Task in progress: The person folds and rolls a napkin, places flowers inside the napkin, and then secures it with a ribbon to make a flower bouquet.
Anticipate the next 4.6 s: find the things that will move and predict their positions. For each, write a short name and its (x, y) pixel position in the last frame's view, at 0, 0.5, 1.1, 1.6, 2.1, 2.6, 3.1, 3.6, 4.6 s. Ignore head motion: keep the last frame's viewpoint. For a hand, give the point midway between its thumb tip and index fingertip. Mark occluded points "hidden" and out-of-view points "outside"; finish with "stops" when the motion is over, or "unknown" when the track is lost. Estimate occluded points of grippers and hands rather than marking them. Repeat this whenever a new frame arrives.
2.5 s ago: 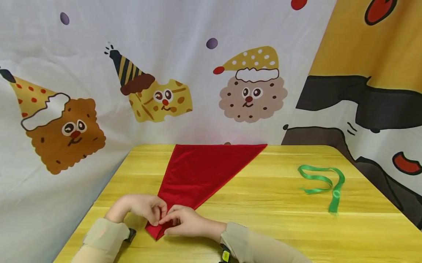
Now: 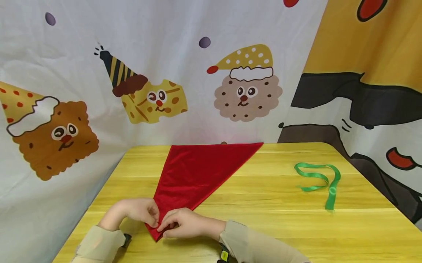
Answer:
left hand: (153, 228) (152, 228) (158, 226) (164, 221) (160, 219) (162, 221) (166, 208) (162, 207) (164, 213)
right hand: (161, 236) (163, 234) (165, 230) (166, 227) (169, 227) (167, 231) (170, 221) (173, 218) (172, 221)

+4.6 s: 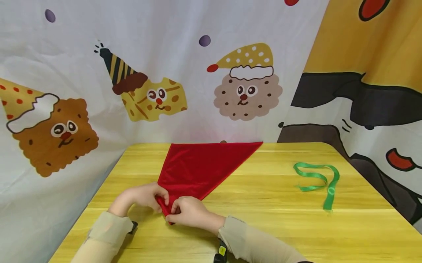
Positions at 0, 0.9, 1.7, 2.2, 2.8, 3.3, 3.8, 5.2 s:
left hand: (162, 210) (172, 201) (164, 198) (165, 198) (167, 198) (166, 204) (170, 201) (168, 193)
right hand: (170, 219) (177, 210) (181, 214) (181, 214) (180, 214) (178, 217) (181, 211) (184, 204)

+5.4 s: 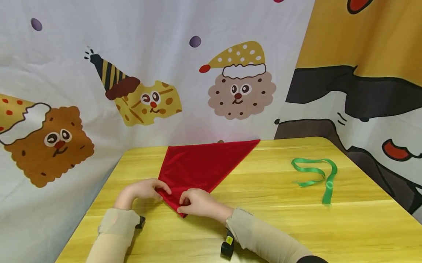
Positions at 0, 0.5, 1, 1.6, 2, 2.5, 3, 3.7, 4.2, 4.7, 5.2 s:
left hand: (166, 198) (170, 200) (174, 205) (177, 202) (176, 196) (180, 194) (179, 195) (179, 194) (180, 194) (179, 195) (182, 192)
right hand: (180, 210) (181, 212) (183, 206) (181, 207) (185, 201) (186, 203) (187, 210) (188, 205) (183, 211) (188, 204) (191, 198)

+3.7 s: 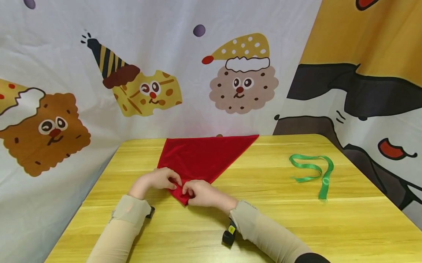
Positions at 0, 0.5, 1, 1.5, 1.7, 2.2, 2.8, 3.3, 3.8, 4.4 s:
left hand: (178, 188) (180, 188) (179, 188) (181, 185) (182, 185) (183, 183) (183, 185) (181, 185) (184, 179) (181, 178)
right hand: (187, 199) (183, 205) (188, 198) (190, 192) (189, 190) (187, 199) (192, 193) (192, 191) (194, 187) (197, 192)

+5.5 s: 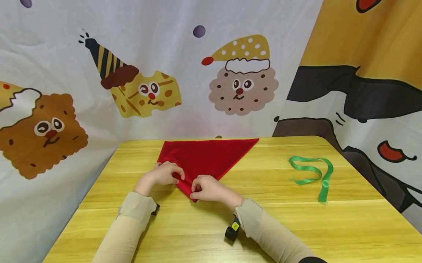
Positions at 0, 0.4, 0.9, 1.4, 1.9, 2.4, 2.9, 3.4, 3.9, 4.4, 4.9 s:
left hand: (181, 182) (181, 184) (181, 186) (182, 184) (185, 180) (185, 174) (184, 176) (186, 178) (185, 179) (188, 181) (189, 178)
right hand: (193, 196) (191, 199) (195, 196) (195, 193) (198, 188) (201, 187) (201, 188) (199, 191) (198, 194) (201, 191) (205, 188)

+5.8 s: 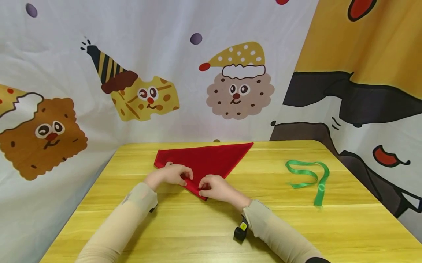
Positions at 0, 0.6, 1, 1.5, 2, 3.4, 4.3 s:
left hand: (189, 183) (188, 185) (190, 182) (191, 177) (192, 177) (190, 180) (194, 174)
right hand: (200, 193) (199, 196) (201, 189) (204, 186) (202, 193) (205, 187) (208, 185)

